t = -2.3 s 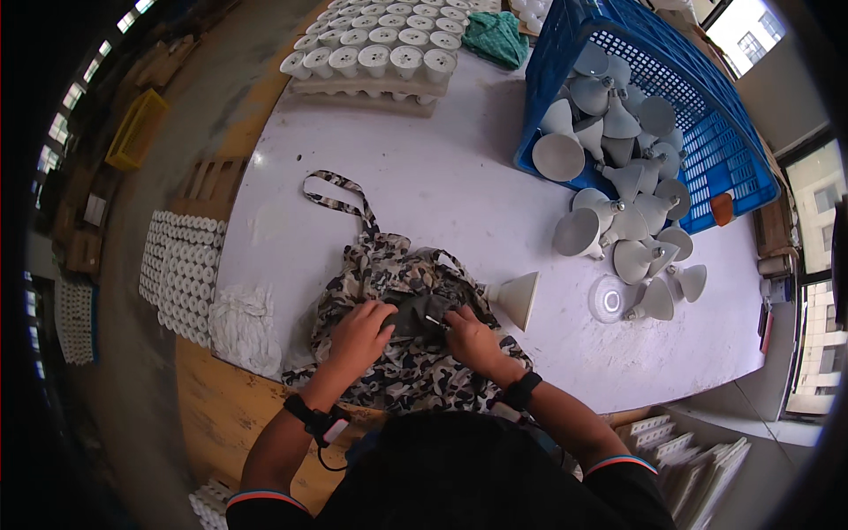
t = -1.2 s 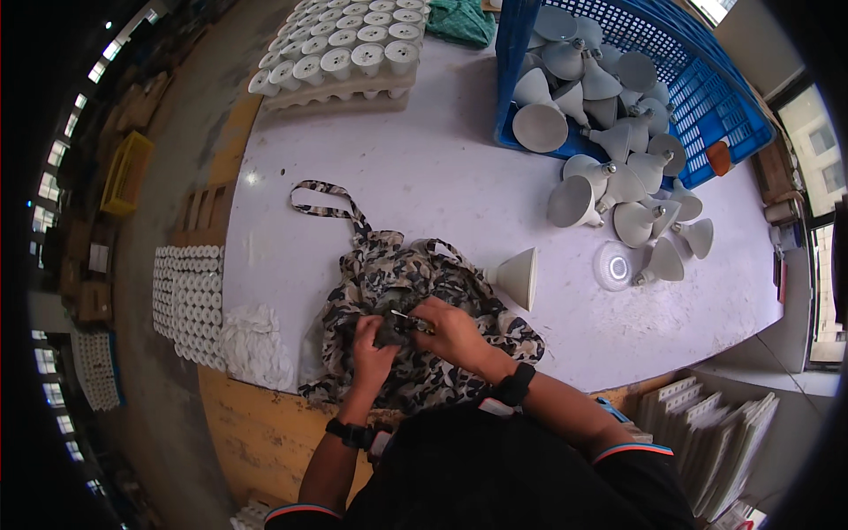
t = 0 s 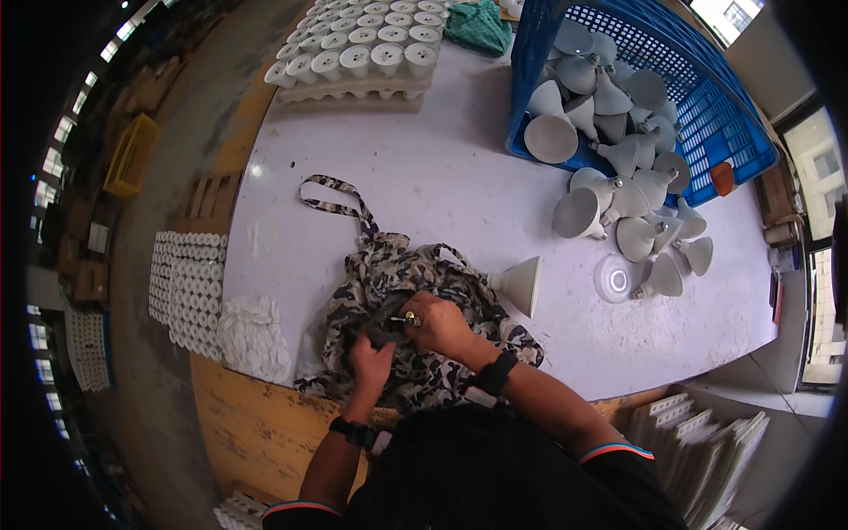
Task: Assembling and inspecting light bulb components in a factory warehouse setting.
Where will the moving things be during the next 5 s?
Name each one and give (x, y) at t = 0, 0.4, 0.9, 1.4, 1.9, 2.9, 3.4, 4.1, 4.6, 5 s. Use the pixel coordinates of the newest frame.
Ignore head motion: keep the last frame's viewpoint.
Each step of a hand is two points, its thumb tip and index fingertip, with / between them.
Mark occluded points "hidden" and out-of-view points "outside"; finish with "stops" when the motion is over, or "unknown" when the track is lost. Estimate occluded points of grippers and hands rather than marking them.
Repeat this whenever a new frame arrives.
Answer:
yellow and black screwdriver: (409, 319) (432, 315) (463, 301) (486, 298) (494, 289) (518, 285) (428, 335) (447, 321) (485, 306) (477, 315)
dark gray pouch with red nozzle: (383, 325) (404, 323) (409, 324) (406, 332) (406, 340) (393, 341) (388, 345) (399, 347) stops
left hand: (392, 340)/(378, 325) (426, 337)/(409, 318) (415, 336)/(401, 321) (412, 348)/(400, 328) (410, 355)/(401, 334) (400, 353)/(393, 338) (394, 354)/(386, 339) (401, 357)/(393, 341) stops
right hand: (411, 329)/(406, 316) (424, 326)/(421, 317) (447, 310)/(445, 301) (456, 301)/(452, 301) (464, 290)/(457, 292) (490, 282)/(483, 289) (419, 345)/(422, 338) (432, 331)/(432, 323) (455, 310)/(454, 311) (451, 314)/(451, 315)

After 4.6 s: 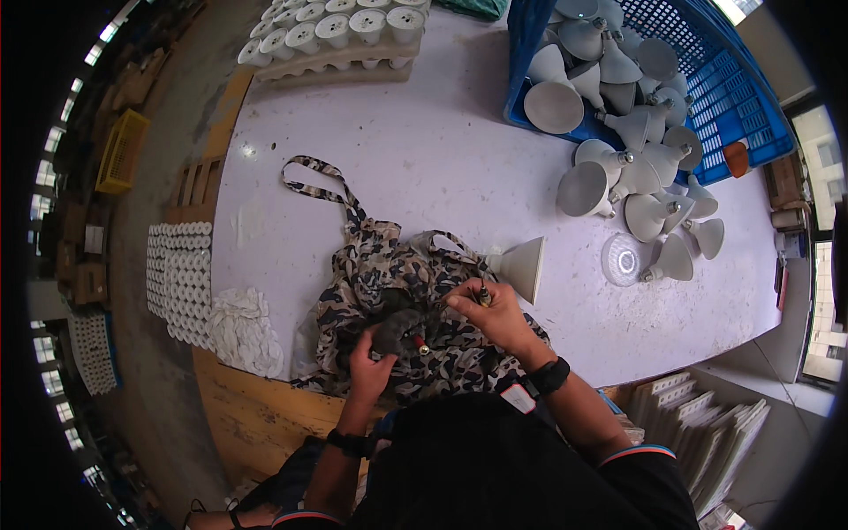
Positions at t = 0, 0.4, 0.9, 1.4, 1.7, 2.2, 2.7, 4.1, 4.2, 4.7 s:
yellow and black screwdriver: (484, 295) (476, 305) (415, 342) (509, 288) (633, 340) (672, 336) (623, 275) (656, 334) (653, 329) (641, 356)
dark gray pouch with red nozzle: (399, 333) (401, 335) (388, 331) (401, 310) (369, 279) (391, 283) (400, 304) stops
white bulb without lens: (522, 268) (522, 268) (522, 268) (522, 268) (522, 268) (522, 268) (534, 271) (698, 299) (721, 193) (721, 193)
white bulb without lens: (672, 260) (672, 260) (672, 260) (672, 260) (672, 260) (672, 260) (672, 260) (672, 260) (672, 260) (655, 266)
clear round lens: (624, 260) (624, 260) (624, 260) (624, 260) (624, 260) (624, 260) (620, 261) (583, 293) (605, 296) (600, 297)
left hand: (395, 349)/(385, 329) (399, 349)/(388, 328) (401, 345)/(392, 309) (399, 313)/(396, 292) (357, 270)/(352, 250) (394, 287)/(367, 260) (518, 276)/(498, 242) (564, 321)/(573, 297) (599, 318)/(603, 292) (634, 284)/(634, 260)
right hand: (451, 301)/(450, 301) (446, 305)/(447, 305) (417, 337)/(413, 326) (501, 286)/(493, 282) (642, 322)/(637, 319) (678, 325)/(673, 323) (623, 279)/(628, 256) (666, 316)/(656, 311) (650, 323)/(640, 318) (636, 354)/(631, 347)

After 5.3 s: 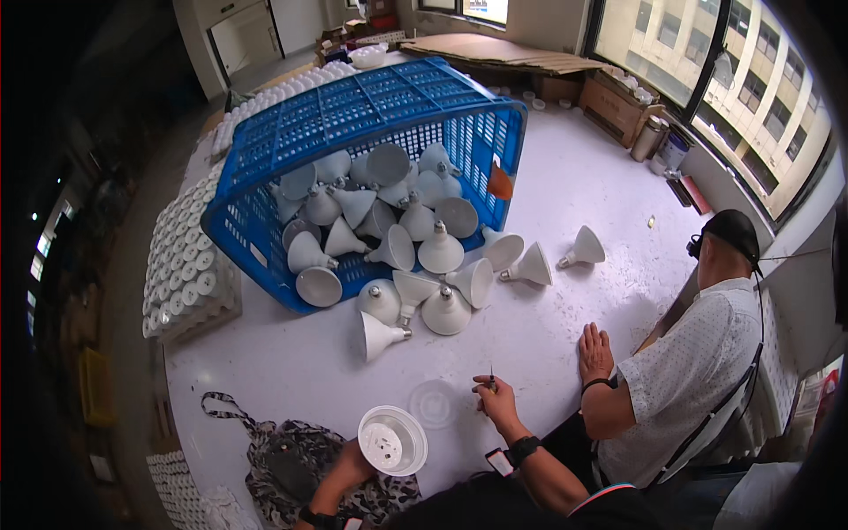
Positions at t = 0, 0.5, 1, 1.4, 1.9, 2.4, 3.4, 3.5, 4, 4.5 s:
yellow and black screwdriver: (492, 383) (487, 328) (507, 319) (532, 457) (529, 454) (500, 444) (494, 459) (464, 473) (464, 480) (464, 482)
white bulb without lens: (390, 443) (374, 414) (384, 406) (409, 395) (444, 366) (424, 357) (424, 349) stops
white bulb with lens: (445, 310) (445, 310) (461, 338) (513, 431) (508, 416) (456, 433) (428, 465) (429, 473) stops
left hand: (385, 459)/(382, 434) (375, 437)/(365, 420) (386, 420)/(380, 404) (419, 420)/(411, 401) (463, 386)/(451, 370) (431, 393)/(398, 362) (432, 459)/(407, 434) (433, 464)/(406, 441) (443, 494)/(414, 450) (440, 497)/(417, 447)
right hand: (480, 387)/(475, 380) (472, 327)/(477, 313) (488, 315)/(493, 332) (543, 427)/(527, 439) (539, 426)/(525, 434) (493, 422)/(484, 437) (493, 464)/(489, 452) (469, 476)/(460, 463) (471, 491)/(462, 477) (474, 493)/(462, 477)

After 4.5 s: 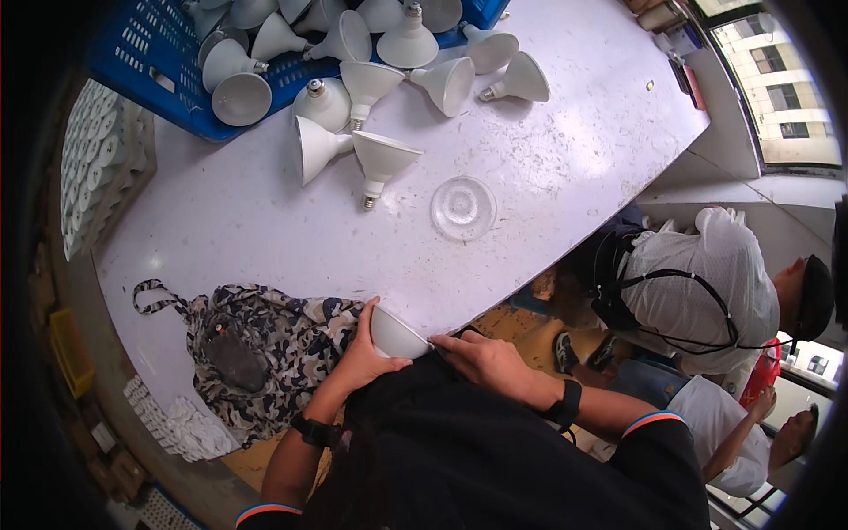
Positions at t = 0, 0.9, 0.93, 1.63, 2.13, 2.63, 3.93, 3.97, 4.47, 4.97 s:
yellow and black screwdriver: (440, 344) hidden hidden (452, 314) (428, 327) (437, 331) hidden hidden (446, 302) (430, 308)
white bulb with lens: (395, 335) (406, 332) (406, 332) (366, 337) (383, 336) (382, 339) (396, 337) (396, 336) (391, 332) (374, 328)
left hand: (410, 364)/(375, 297) (418, 360)/(378, 301) (418, 360)/(377, 300) (352, 358)/(372, 308) (403, 360)/(356, 301) (389, 347)/(375, 324) (415, 359)/(374, 311) (415, 357)/(375, 311) (398, 361)/(374, 302) (402, 370)/(333, 288)
right hand: (454, 360)/(438, 337) (461, 352)/(445, 322) (461, 350)/(445, 321) (442, 330)/(435, 305) (415, 345)/(406, 320) (451, 349)/(437, 320) (453, 358)/(439, 338) (452, 357)/(439, 337) (459, 325)/(440, 306) (425, 352)/(414, 323)

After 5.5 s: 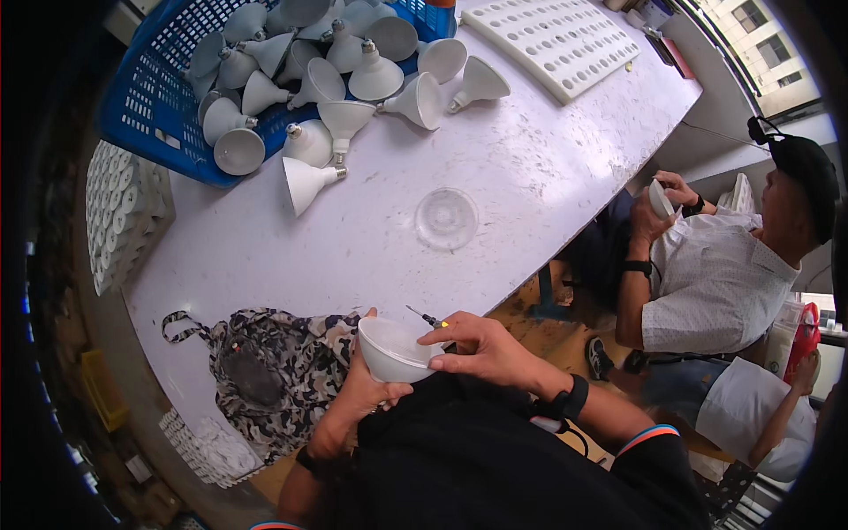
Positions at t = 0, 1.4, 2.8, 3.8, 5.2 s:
yellow and black screwdriver: (435, 322) (439, 336) (436, 350) hidden (520, 287)
white bulb with lens: (396, 352) (394, 351) (407, 342) (438, 340) (378, 246)
left hand: (415, 390)/(372, 317) (366, 324)/(374, 317) (429, 362)/(382, 304) (440, 365)/(412, 293) (380, 277)/(344, 224)
right hand: (436, 365)/(424, 341) (449, 345)/(433, 327) (458, 359)/(439, 342) (463, 309)/(455, 304) (508, 290)/(512, 298)

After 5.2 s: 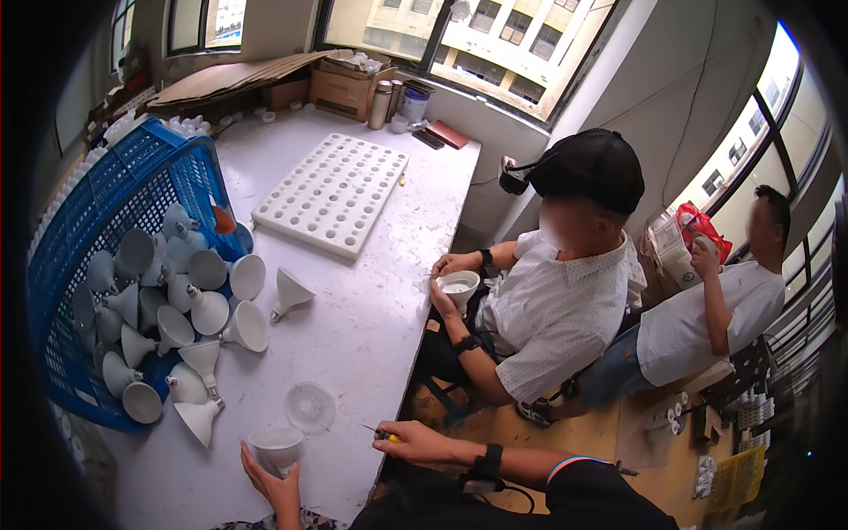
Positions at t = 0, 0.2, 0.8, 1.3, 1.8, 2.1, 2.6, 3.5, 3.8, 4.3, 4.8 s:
yellow and black screwdriver: (384, 435) (388, 443) (387, 445) (345, 389) (257, 322) (254, 319) (287, 338) (290, 396) (313, 441) (333, 458) (335, 454)
white bulb with lens: (245, 327) (245, 327) (245, 327) (245, 327) (244, 331) (248, 341) (263, 358) (303, 435) (330, 481) (332, 491) (334, 496)
left hand: (292, 471)/(243, 444) (277, 463)/(255, 436) unknown
right hand: (375, 443)/(386, 444) (381, 452)/(381, 448) (390, 453)/(388, 446) (343, 396)/(339, 386) (256, 347)/(246, 304) (254, 349)/(249, 312) (278, 345)/(279, 341) (284, 410)/(283, 412) (310, 458)/(302, 456) (331, 467)/(339, 476) (332, 469)/(321, 467)

